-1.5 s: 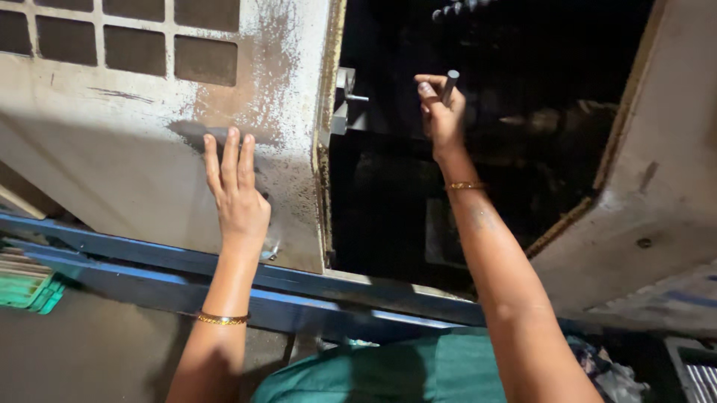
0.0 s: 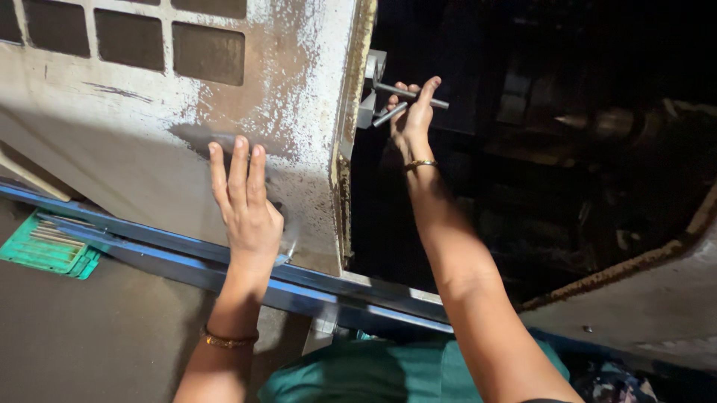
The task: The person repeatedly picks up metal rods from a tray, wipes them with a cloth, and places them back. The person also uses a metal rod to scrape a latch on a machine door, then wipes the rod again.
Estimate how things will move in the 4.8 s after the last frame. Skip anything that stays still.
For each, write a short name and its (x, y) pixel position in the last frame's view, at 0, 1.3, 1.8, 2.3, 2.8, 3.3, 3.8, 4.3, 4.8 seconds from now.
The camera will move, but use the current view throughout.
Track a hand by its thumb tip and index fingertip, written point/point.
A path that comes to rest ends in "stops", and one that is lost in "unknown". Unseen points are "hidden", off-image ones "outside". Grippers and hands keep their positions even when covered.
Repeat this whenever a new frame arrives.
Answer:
sliding machine door with grid window: (146, 118) (146, 118) (146, 118) (146, 118) (146, 118) (146, 118) (257, 141) (255, 140) (302, 143)
steel rod: (410, 95) (383, 91) (381, 89) (383, 91) (394, 125) (394, 125) (394, 125) hidden hidden
steel rod: (390, 115) (377, 110) (375, 111) (378, 109) (413, 150) (571, 159) outside (653, 288) (504, 308)
left hand: (251, 183)/(258, 148) (253, 187)/(263, 149) (251, 187)/(259, 151) (246, 190)/(255, 147) (258, 190)/(265, 144) (270, 198)/(266, 163) (288, 212)/(288, 168) (359, 223)/(374, 183) (435, 264)/(458, 231)
right hand: (441, 79)/(412, 88) (364, 111)/(409, 84) (362, 111)/(406, 82) (362, 113)/(409, 82) (415, 156)/(410, 136) outside outside (658, 288)/(649, 240) (497, 319)/(493, 287)

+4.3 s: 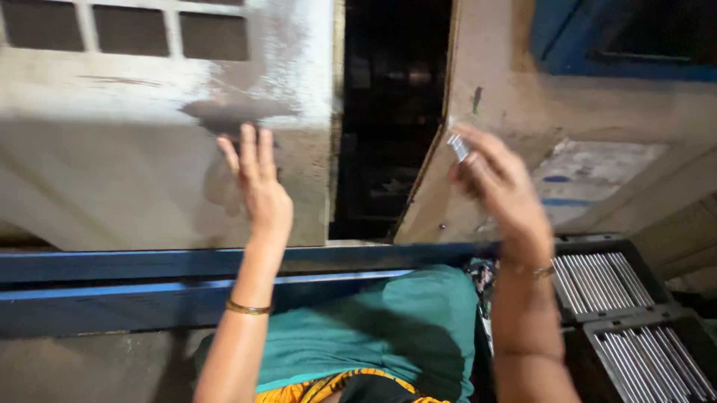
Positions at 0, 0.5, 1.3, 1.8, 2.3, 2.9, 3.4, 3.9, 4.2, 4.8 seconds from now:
sliding machine door with grid window: (140, 106) (198, 105) (214, 117) stops
steel rod: (462, 153) (391, 214) (378, 214) (358, 223) (351, 241) (354, 238) (356, 231) (345, 244) (336, 244) (331, 227)
left hand: (263, 176)/(269, 133) (335, 196)/(346, 158) (357, 237)/(344, 200) (348, 255)/(344, 220) (334, 256)/(352, 240) (341, 254)/(354, 233) (339, 250)/(349, 242) (327, 250)/(331, 241) (322, 249)/(326, 243) (309, 236)/(314, 228)
right hand: (467, 157)/(458, 130) (388, 223)/(381, 202) (372, 221)/(373, 203) (357, 221)/(356, 197) (362, 219)/(352, 201) (363, 216)/(359, 194) (363, 216)/(362, 190) (344, 262)/(351, 245) (338, 258)/(365, 239) (340, 243)/(336, 217)

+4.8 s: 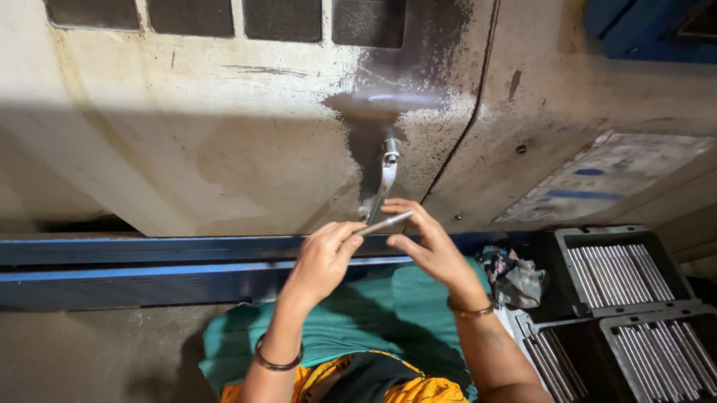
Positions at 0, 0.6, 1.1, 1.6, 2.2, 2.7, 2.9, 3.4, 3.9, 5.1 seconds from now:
steel rod: (381, 225) (653, 336) (431, 242) (450, 260) (455, 268) (459, 262) (464, 265) (517, 270) hidden (561, 288)
left hand: (360, 236)/(362, 226) (401, 246)/(409, 236) (431, 248)/(430, 224) (458, 262)/(458, 251) (472, 277)/(465, 264) (470, 263)/(464, 262) (471, 261)/(467, 262) (516, 269)/(527, 260) (524, 281)/(533, 276) (520, 271)/(526, 269)
right hand: (390, 242)/(386, 214) (523, 249)/(510, 233) (437, 250)/(428, 242) (441, 266)/(435, 259) (450, 274)/(439, 260) (450, 267)/(439, 260) (456, 266)/(446, 262) (517, 261)/(519, 258) (522, 257)/(531, 253) (539, 292)/(545, 287)

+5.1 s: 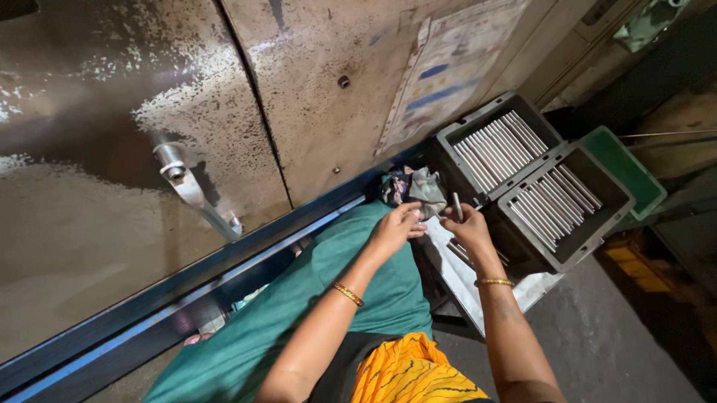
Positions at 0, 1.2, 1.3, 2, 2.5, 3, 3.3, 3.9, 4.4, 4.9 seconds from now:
steel rod: (458, 209) (400, 229) (398, 231) (416, 225) (428, 212) (442, 214) (446, 213) (497, 161) (499, 157) hidden
small metal gauge: (417, 222) (396, 222) (396, 224) (396, 224) (413, 228) (422, 224) (425, 229) hidden hidden hidden
left hand: (416, 211)/(422, 206) (399, 202)/(403, 214) (399, 203)/(402, 215) (397, 201)/(401, 213) (412, 215)/(414, 207) (421, 223)/(427, 215) stops
right hand: (441, 222)/(445, 214) (409, 232)/(406, 234) (407, 233)/(406, 236) (418, 225)/(414, 230) (421, 228)/(424, 221) (439, 226)/(444, 222) (444, 222)/(449, 218) (491, 155)/(494, 150) (503, 157)/(501, 143) (507, 156)/(504, 148)

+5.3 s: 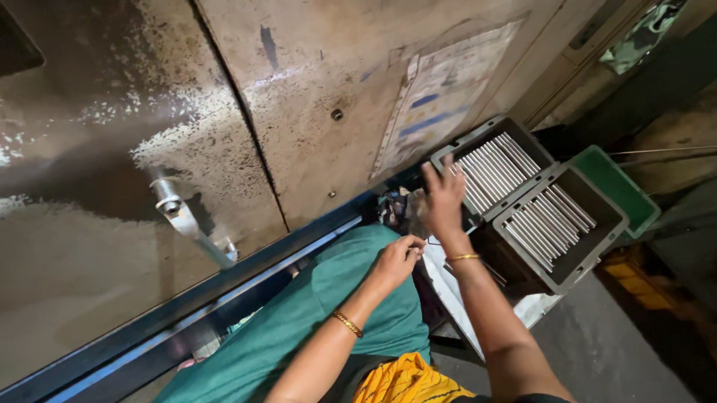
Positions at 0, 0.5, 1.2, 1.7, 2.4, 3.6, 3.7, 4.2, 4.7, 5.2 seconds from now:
patterned cloth rag: (401, 209) (403, 208) (362, 275) (366, 267) (369, 257) (406, 210) (413, 196) (398, 207) (403, 224) (403, 224)
left hand: (417, 249)/(421, 245) (417, 249)/(421, 243) (395, 250)/(389, 225) (381, 241)/(379, 220) (378, 248)/(380, 223) (398, 233)/(401, 230) (399, 233)/(403, 229) (407, 237)/(410, 230) (434, 277)/(443, 261) (428, 276)/(438, 264)
right hand: (420, 195)/(430, 168) (413, 199)/(415, 190) (396, 218)/(386, 199) (394, 227)/(401, 201) (368, 252)/(373, 222) (416, 184)/(421, 181) (414, 176)/(426, 167) (401, 212)/(410, 192) (460, 264)/(459, 260) (457, 273)/(453, 266)

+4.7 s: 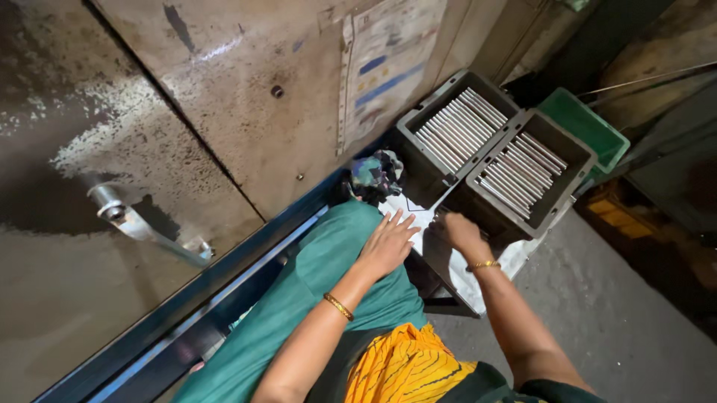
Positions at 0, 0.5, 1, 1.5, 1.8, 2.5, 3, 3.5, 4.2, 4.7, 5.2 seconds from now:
steel rod: hidden (444, 226) (417, 206) (357, 198) (321, 209) (249, 272) (238, 312) (222, 321) (199, 286) (154, 223) (135, 171)
left hand: (411, 244)/(418, 227) (406, 244)/(415, 230) (390, 234)/(393, 215) (339, 247)/(341, 230) (309, 266)/(311, 249) (257, 339)/(255, 324) (172, 309)/(155, 280) (156, 308)/(131, 289) (141, 303)/(129, 291) (127, 220)/(125, 183) (144, 222)/(146, 198)
right hand: (439, 228)/(438, 224) (437, 237)/(433, 231) (430, 184)/(433, 169) (373, 172)/(371, 145) (334, 205)/(332, 163) (251, 269)/(237, 210) (200, 332)/(178, 279) (173, 337)/(147, 290) (149, 289)/(122, 242) (87, 222)/(84, 136) (87, 157)/(74, 115)

